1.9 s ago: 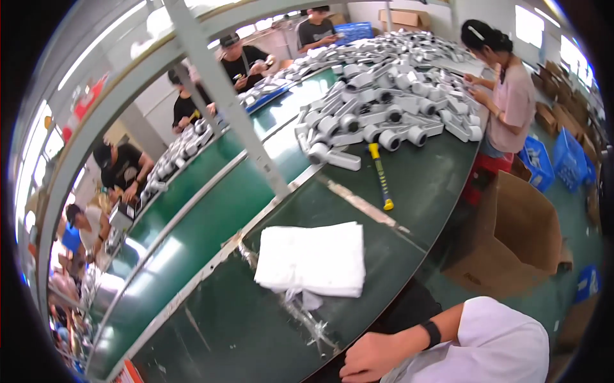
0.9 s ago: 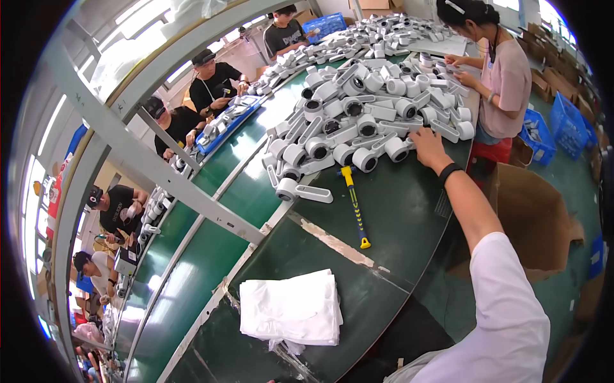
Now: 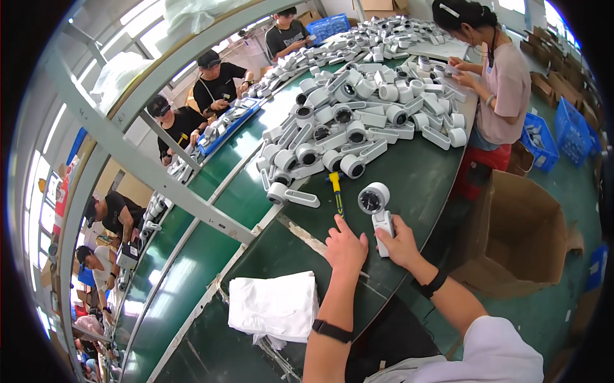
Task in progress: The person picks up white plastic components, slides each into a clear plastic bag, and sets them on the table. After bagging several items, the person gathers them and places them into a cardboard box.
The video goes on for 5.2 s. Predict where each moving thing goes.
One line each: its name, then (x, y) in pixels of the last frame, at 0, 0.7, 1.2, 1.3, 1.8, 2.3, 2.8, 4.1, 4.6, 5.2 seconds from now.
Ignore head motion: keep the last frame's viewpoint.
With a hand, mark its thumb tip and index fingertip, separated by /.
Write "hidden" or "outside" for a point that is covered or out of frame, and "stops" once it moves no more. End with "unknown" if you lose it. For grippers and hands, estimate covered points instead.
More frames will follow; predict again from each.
yellow and blue mallet: (339, 204) (220, 290) (211, 330) (211, 329) (206, 335) stops
white handheld fan: (379, 214) (387, 212) (391, 206) (392, 206) (391, 206) (387, 210) (370, 247) (326, 281) (338, 331) (328, 315)
left hand: (360, 234)/(336, 218) (250, 331)/(238, 319) (224, 350)/(216, 345) (223, 350)/(213, 344) (254, 336)/(238, 325) (310, 319)/(302, 316) (301, 311)/(299, 307) (301, 318)/(298, 313) (310, 317)/(311, 312) (294, 324)/(293, 318)
right hand: (377, 230)/(380, 221) (385, 225)/(385, 214) (389, 217)/(388, 212) (389, 218)/(389, 212) (389, 217)/(389, 210) (384, 221)/(385, 212) (365, 272)/(364, 251) (320, 306)/(322, 287) (343, 336)/(325, 291) (336, 323)/(330, 306)

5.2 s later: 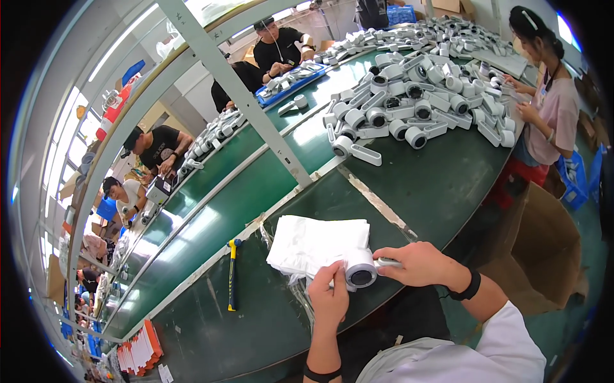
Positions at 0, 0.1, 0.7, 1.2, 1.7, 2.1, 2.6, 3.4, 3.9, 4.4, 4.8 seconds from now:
yellow and blue mallet: (232, 274) (232, 274) (232, 274) (232, 274) (232, 274) (232, 274) (232, 274) (232, 274) (234, 268) (228, 264) (220, 268)
white handheld fan: (370, 268) (371, 267) (364, 265) (353, 262) (347, 272) (346, 264) (304, 297) (259, 306) stops
clear plastic bag: (351, 261) (352, 260) (351, 257) (350, 260) (334, 264) (342, 266) (303, 296) (258, 306) stops
left hand: (339, 268)/(340, 262) (342, 270)/(343, 264) (361, 280)/(362, 275) (375, 296)/(378, 289) (327, 291)/(325, 287) (355, 306)/(352, 301) (310, 294)/(313, 284) (268, 318)/(252, 316) (235, 297)/(228, 294) (215, 290)/(211, 283) (263, 310)/(240, 296)
right hand: (383, 272)/(379, 256) (383, 271)/(379, 252) (368, 266)/(361, 247) (364, 270)/(362, 234) (351, 268)/(341, 269) (351, 263)/(346, 257) (336, 291)/(325, 284) (349, 317)/(348, 312) (352, 314)/(352, 310) (359, 306)/(359, 305) (358, 306)/(359, 305)

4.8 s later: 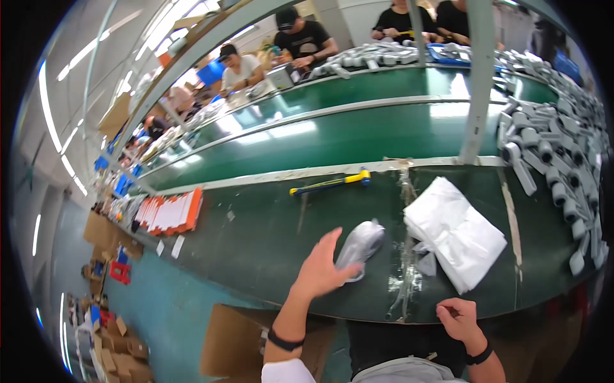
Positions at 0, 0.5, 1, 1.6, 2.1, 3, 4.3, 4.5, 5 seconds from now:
white handheld fan: (359, 249) (301, 237) (295, 250) stops
white handheld fan: (579, 256) (579, 256) (579, 256) (573, 263) (550, 272) (501, 262) (502, 272) (508, 301) (483, 288)
clear plastic bag: (359, 250) (300, 238) (296, 252) stops
left hand: (353, 256)/(338, 226) (297, 261)/(286, 247) (305, 260)/(289, 254) (467, 271)/(469, 260) (459, 259)/(458, 255) (466, 269)/(466, 266) (460, 256)/(464, 253) (469, 257)/(472, 254) (472, 272)/(475, 269)
right hand: (438, 308)/(439, 307) (431, 310)/(431, 307) (535, 286)/(536, 282) (578, 263)/(577, 253) (538, 283)/(551, 261) (483, 273)/(486, 265) (490, 284)/(496, 274) (496, 315)/(507, 285) (477, 310)/(481, 280)

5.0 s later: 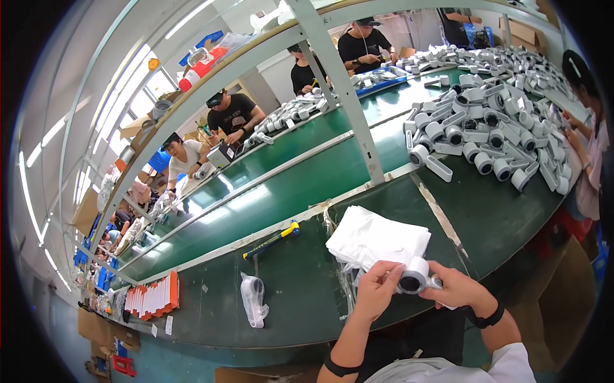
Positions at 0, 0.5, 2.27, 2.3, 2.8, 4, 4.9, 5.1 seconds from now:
white handheld fan: (421, 279) (435, 295) (408, 278) (408, 278) (409, 270) (337, 286) (329, 276) (320, 276)
clear plastic bag: (401, 267) (404, 266) (403, 261) (404, 261) (404, 258) (346, 282) (333, 273) (324, 274)
left hand: (401, 270)/(405, 266) (389, 256)/(394, 255) (391, 261)/(393, 259) (391, 260)/(393, 258) (421, 279)/(421, 272) (342, 286)/(347, 272) (334, 279)/(323, 263) (328, 279)/(317, 265)
right hand: (421, 298)/(419, 272) (437, 313)/(428, 259) (408, 294)/(404, 270) (407, 294)/(404, 270) (408, 281)/(408, 252) (393, 297)/(397, 293) (365, 290)/(369, 281) (365, 301)/(366, 295)

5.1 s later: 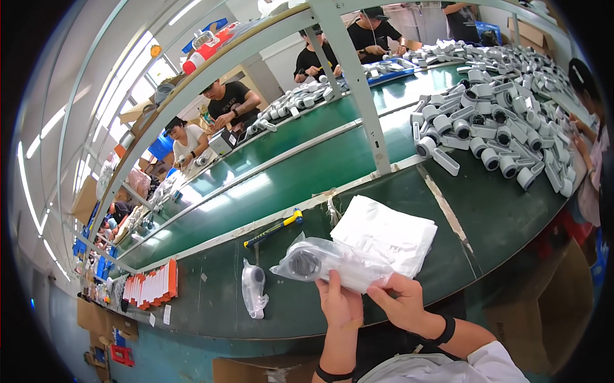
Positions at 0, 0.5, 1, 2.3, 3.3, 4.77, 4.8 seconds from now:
white handheld fan: (326, 266) (255, 288) (242, 293) stops
white handheld fan: (436, 154) (436, 154) (436, 154) (434, 155) (472, 235) (445, 241) (444, 237)
clear plastic bag: (330, 264) (259, 289) (242, 293) stops
left hand: (333, 270)/(322, 255) (268, 302)/(248, 287) (246, 309)/(234, 302) (330, 301)/(327, 297) (410, 260)/(408, 255) (403, 256)/(403, 247) (405, 257)/(406, 247)
right hand: (370, 293)/(371, 288) (389, 311)/(391, 310) (393, 307)/(395, 305) (441, 173)/(447, 161) (448, 254)/(453, 246) (432, 264)/(435, 251) (428, 263)/(433, 249)

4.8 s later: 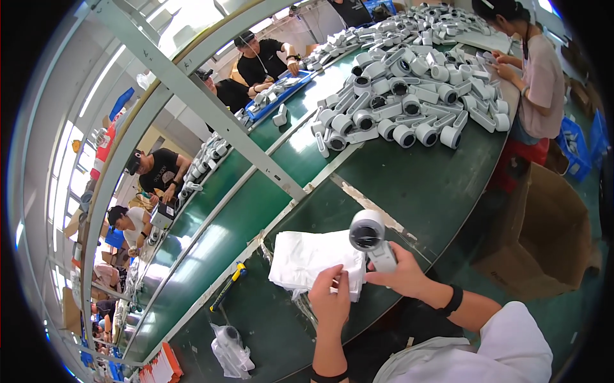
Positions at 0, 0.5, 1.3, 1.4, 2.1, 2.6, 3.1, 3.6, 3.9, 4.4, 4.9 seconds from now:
white handheld fan: (374, 243) (368, 243) (376, 298) (373, 293) (368, 272) (357, 265) (324, 296) (223, 353) (219, 377) (226, 364) hidden
clear plastic bag: hidden (333, 280) (352, 272) (351, 272) (357, 268) (359, 262) (327, 291) (229, 352) (221, 378) (228, 364) hidden
left hand: (345, 274)/(342, 266) (324, 282)/(318, 272) (341, 275)/(341, 266) (340, 277)/(341, 267) (349, 278)/(347, 272) (392, 302)/(391, 293) (326, 295)/(331, 280) (241, 360)/(227, 358) (227, 382)/outside (234, 373)/(230, 377) (287, 342)/(284, 341)
right hand: (366, 275)/(371, 256) (363, 270)/(368, 254) (394, 301)/(375, 254) (388, 296)/(368, 260) (377, 287)/(369, 256) (371, 272)/(371, 247) (353, 283)/(345, 282) (367, 312)/(368, 310) (369, 303)/(370, 301) (370, 303)/(371, 302) (391, 266)/(391, 263)

